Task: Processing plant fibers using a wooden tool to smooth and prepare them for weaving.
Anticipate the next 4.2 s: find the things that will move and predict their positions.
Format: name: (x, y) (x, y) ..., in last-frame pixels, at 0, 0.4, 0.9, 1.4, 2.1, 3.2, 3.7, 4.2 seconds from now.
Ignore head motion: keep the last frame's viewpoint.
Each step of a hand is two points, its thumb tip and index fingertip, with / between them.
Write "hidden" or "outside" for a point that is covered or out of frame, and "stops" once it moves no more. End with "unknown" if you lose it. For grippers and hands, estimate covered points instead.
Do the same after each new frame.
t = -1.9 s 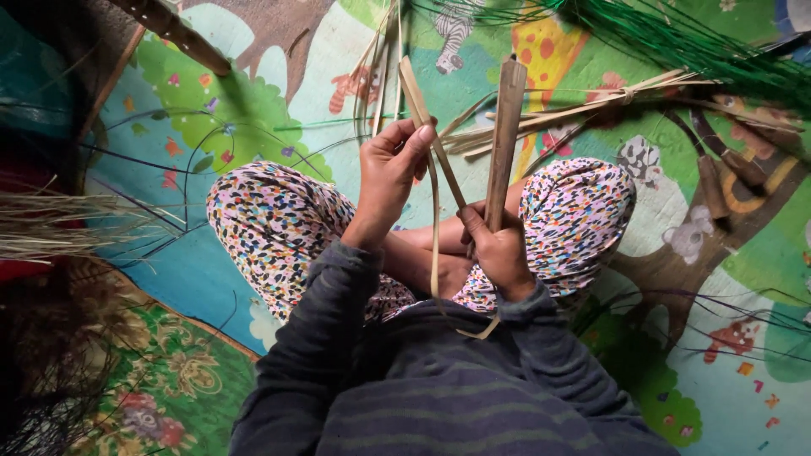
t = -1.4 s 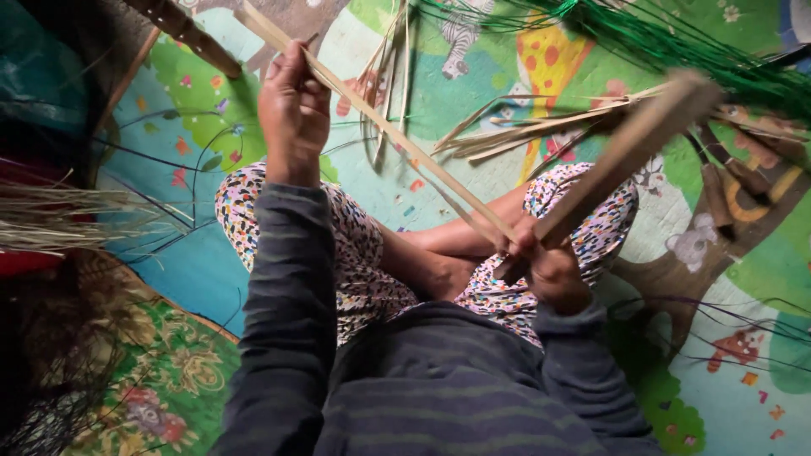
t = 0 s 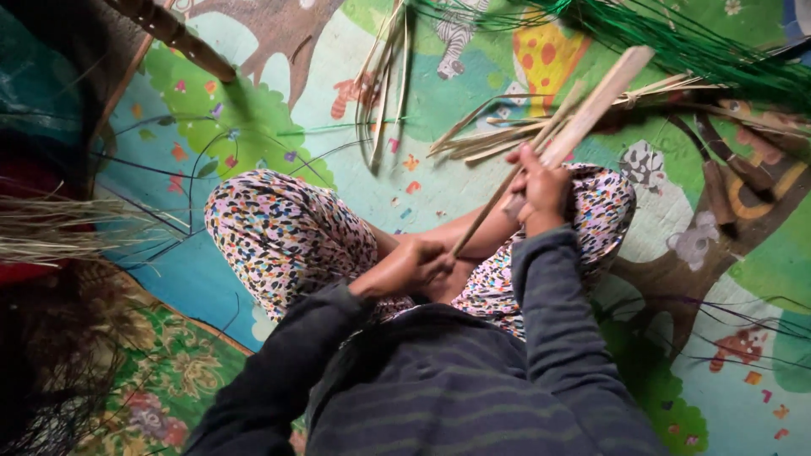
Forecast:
flat wooden stick tool: (579, 127) (609, 130) (609, 133) (620, 129) (626, 116) (451, 129) (489, 92) (493, 89)
pale flat fiber strip: (501, 193) (462, 211) (339, 12) (376, 67) hidden hidden hidden hidden
pale flat fiber strip: hidden hidden hidden hidden hidden (511, 161) (527, 141) (426, 162)
tied bundle of pale fiber strips: (551, 127) (551, 127) (551, 127) (551, 127) (551, 127) (596, 125) (581, 119) (576, 129)
left hand: (453, 263)/(445, 270) (369, 273)/(387, 275) (336, 38)/(341, 49) (381, 136)/(362, 134) (467, 184)/(468, 181) (435, 198)/(431, 200) (402, 217)/(411, 234) (198, 231)/(222, 243)
right hand: (528, 144)/(513, 152) (564, 126)/(551, 133) (594, 130)/(585, 123) (611, 139)/(585, 128) (597, 146)/(578, 135) (430, 170)/(441, 194) (463, 135)/(463, 170) (467, 117)/(466, 147)

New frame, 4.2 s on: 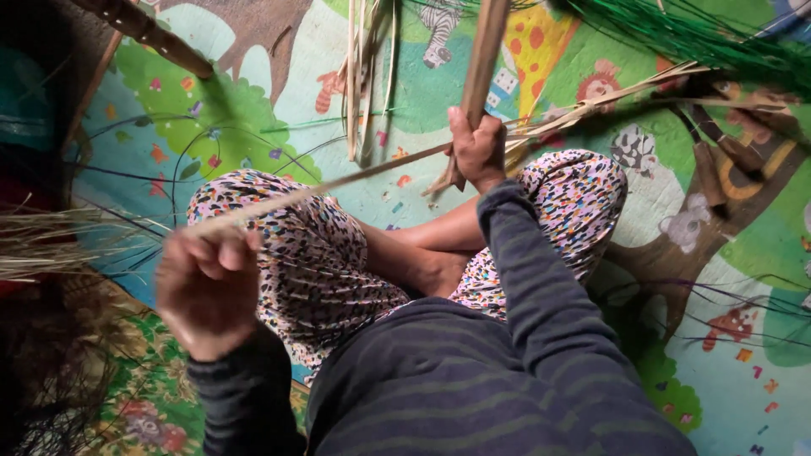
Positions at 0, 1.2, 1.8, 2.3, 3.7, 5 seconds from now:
flat wooden stick tool: (478, 79) (484, 76) (364, 229) (505, 78) (480, 155) (463, 141)
pale flat fiber strip: (412, 158) (445, 214) (459, 174) (418, 263) (444, 224) (564, 170)
left hand: (176, 246)/(203, 256) (392, 298)/(400, 313) (394, 255)/(380, 273) (392, 289)/(390, 309) (413, 213)/(425, 212) (458, 221)/(444, 230)
right hand: (453, 109)/(453, 140) (469, 124)/(493, 129) (374, 247)/(389, 253) (483, 135)/(486, 128) (454, 211)/(459, 231) (448, 202)/(463, 210)

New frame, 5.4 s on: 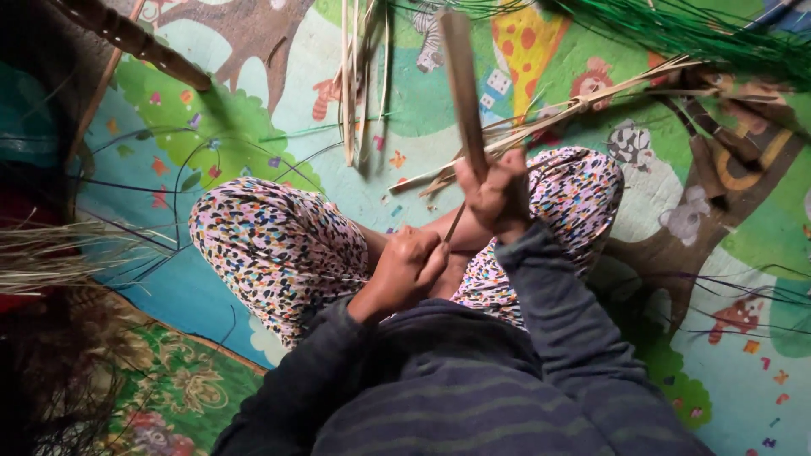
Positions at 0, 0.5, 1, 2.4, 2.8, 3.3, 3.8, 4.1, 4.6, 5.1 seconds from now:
flat wooden stick tool: (468, 111) (569, 65) (615, 56) (473, 84) (408, 127) (463, 115) (535, 83) (612, 68) (556, 129) (515, 140)
pale flat fiber strip: (535, 166) (482, 205) (471, 200) (425, 178) (381, 230) (446, 241) (424, 271) (432, 259) (428, 195) (455, 187)
left hand: (447, 246)/(431, 261) (357, 321)/(371, 329) (335, 300)/(336, 320) (195, 282)/(222, 252) (441, 219)/(449, 214) (434, 264)/(437, 266) (394, 303)/(405, 311) (373, 304)/(383, 316) (413, 220)/(423, 221) (443, 214)/(434, 195)
right hand: (453, 164)/(474, 180) (548, 106)/(557, 128) (598, 88)/(601, 116) (466, 130)/(479, 147) (429, 186)/(447, 191) (459, 168)/(479, 172) (518, 126)/(536, 138) (592, 86)/(601, 107) (500, 183)/(483, 179) (460, 191)/(459, 196)

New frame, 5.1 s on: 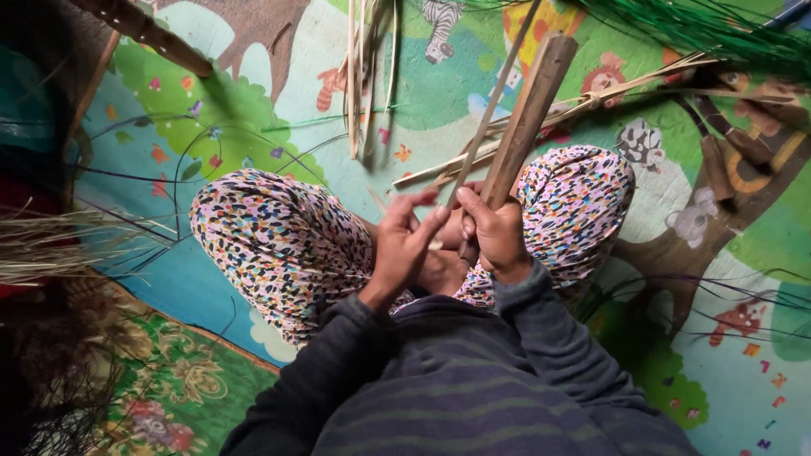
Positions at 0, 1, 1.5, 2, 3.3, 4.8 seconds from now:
flat wooden stick tool: (521, 137) (548, 116) (573, 125) (569, 110) (606, 99) (630, 164)
pale flat fiber strip: (459, 184) (465, 197) (449, 175) (468, 193) (481, 231) (478, 151)
left hand: (446, 211)/(437, 192) (456, 204)/(457, 204) (448, 195)/(453, 197) (463, 222)/(464, 225) (472, 286)/(462, 275) (346, 137)/(353, 147)
right hand: (463, 188)/(462, 193) (483, 174)/(480, 179) (497, 167)/(495, 174) (504, 146)/(527, 161) (528, 130)/(526, 143) (600, 150)/(586, 149)

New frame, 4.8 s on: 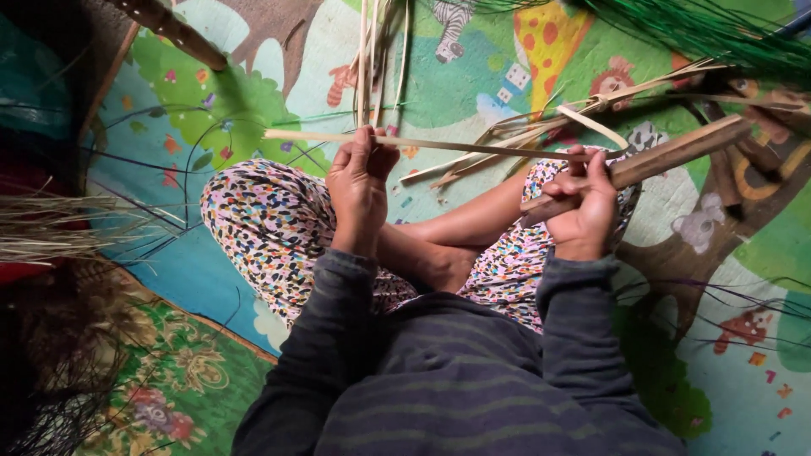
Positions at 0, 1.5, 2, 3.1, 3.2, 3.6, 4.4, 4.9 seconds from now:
flat wooden stick tool: (640, 167) (500, 176) (515, 187) (551, 69) (594, 60) (506, 82) (514, 92) (655, 97)
pale flat fiber strip: (488, 149) (436, 271) (429, 271) (437, 266) (434, 265) (434, 266) (446, 273) (494, 148)
left hand: (357, 131)/(364, 142) (451, 147)/(449, 152) (407, 112)/(411, 116) (462, 166)/(457, 175) (455, 171)/(453, 179) (461, 165)/(456, 173) (453, 147)/(457, 151) (398, 111)/(405, 114)
right hand: (610, 153)/(596, 151) (465, 218)/(462, 228) (471, 237)/(472, 253) (518, 104)/(500, 112) (540, 86)/(540, 94) (464, 134)/(466, 125) (475, 139)/(473, 158) (572, 140)/(565, 158)

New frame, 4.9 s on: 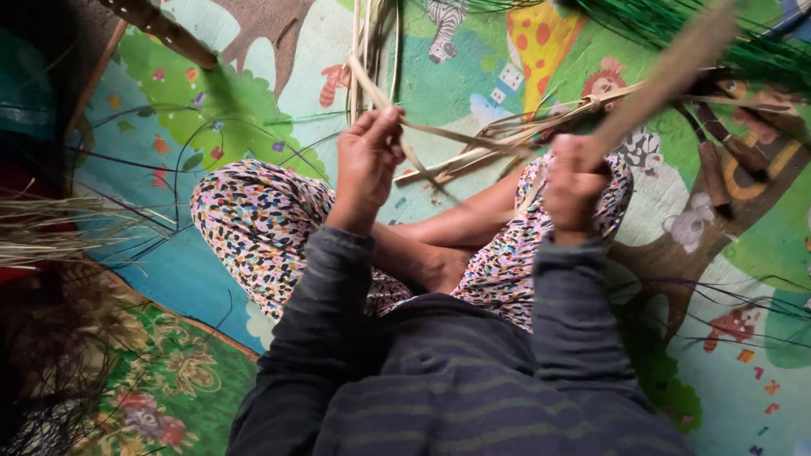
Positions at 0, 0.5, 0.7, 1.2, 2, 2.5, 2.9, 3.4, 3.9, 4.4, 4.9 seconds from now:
flat wooden stick tool: (646, 95) (784, 199) (754, 146) (539, 107) (541, 117) (568, 125) (548, 140) (493, 150) (589, 114) (538, 152) (492, 157)
pale flat fiber strip: (488, 146) (459, 219) (462, 221) (470, 244) (458, 218) (506, 140) (459, 155) (465, 150) (472, 213) (406, 197) (454, 209)
left hand: (391, 109)/(398, 112) (315, 101)/(329, 95) (324, 100)/(338, 102) (357, 87)/(362, 89) (471, 155)/(470, 158) (474, 210)/(473, 194) (454, 188)/(462, 192) (451, 211)/(449, 214) (431, 278)/(427, 276) (408, 216)/(411, 216) (441, 248)/(439, 251)
right hand: (565, 138)/(558, 156) (727, 165)/(785, 161) (703, 150)/(701, 160) (492, 155)/(492, 170) (481, 161)/(476, 175) (510, 150)/(504, 157) (501, 166)/(500, 170) (454, 175)/(456, 178) (537, 121)/(526, 133) (492, 173)/(484, 187) (458, 183)/(447, 189)

